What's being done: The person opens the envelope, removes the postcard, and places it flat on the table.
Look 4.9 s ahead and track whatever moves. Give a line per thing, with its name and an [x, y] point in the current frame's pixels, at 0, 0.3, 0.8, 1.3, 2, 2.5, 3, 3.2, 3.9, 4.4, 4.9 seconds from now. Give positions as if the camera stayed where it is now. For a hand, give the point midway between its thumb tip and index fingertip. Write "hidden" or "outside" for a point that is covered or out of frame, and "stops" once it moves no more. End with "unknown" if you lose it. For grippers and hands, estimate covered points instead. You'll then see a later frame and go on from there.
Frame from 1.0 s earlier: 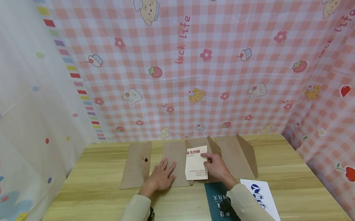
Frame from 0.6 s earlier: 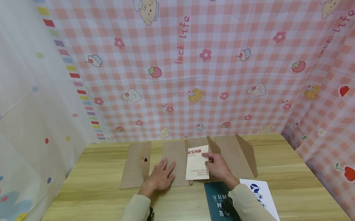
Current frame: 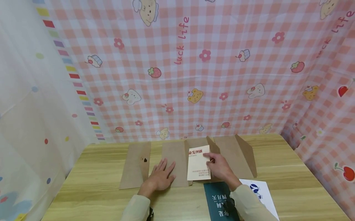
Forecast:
cream postcard with red lettering: [199, 163] [200, 163] [201, 163] [202, 164] [203, 168] [201, 173] [199, 182] [198, 185] [194, 195] [192, 199] [190, 202]
right hand: [203, 156] [204, 156] [205, 156] [206, 157] [207, 161] [205, 166] [202, 173] [200, 176] [197, 184] [195, 189] [193, 193]

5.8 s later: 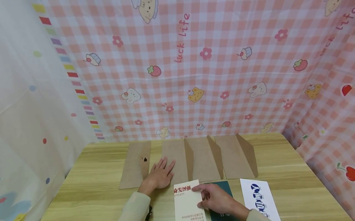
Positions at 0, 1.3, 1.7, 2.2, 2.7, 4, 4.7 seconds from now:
cream postcard with red lettering: [189, 204] [186, 207] [186, 208] [186, 208] [185, 207] [185, 209] [184, 211]

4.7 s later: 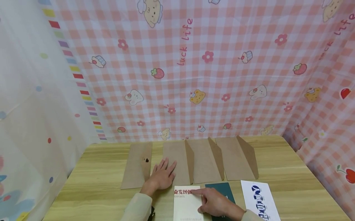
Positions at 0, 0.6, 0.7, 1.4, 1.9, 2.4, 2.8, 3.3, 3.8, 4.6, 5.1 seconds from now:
right hand: [192, 198] [191, 192] [190, 189] [183, 176] [174, 168] [165, 165] [160, 167] [155, 166] [149, 170] [144, 168] [144, 169]

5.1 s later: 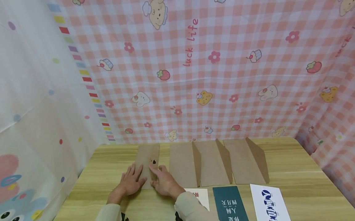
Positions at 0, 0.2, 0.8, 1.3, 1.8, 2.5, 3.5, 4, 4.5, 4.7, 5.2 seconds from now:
right hand: [150, 170] [151, 171] [152, 170] [153, 169] [157, 168] [161, 167] [160, 168] [158, 164] stops

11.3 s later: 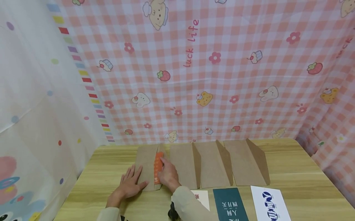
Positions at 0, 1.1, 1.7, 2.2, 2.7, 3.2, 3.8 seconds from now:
right hand: [161, 161] [163, 163] [164, 163] [165, 164] [166, 164] [168, 165] [169, 166]

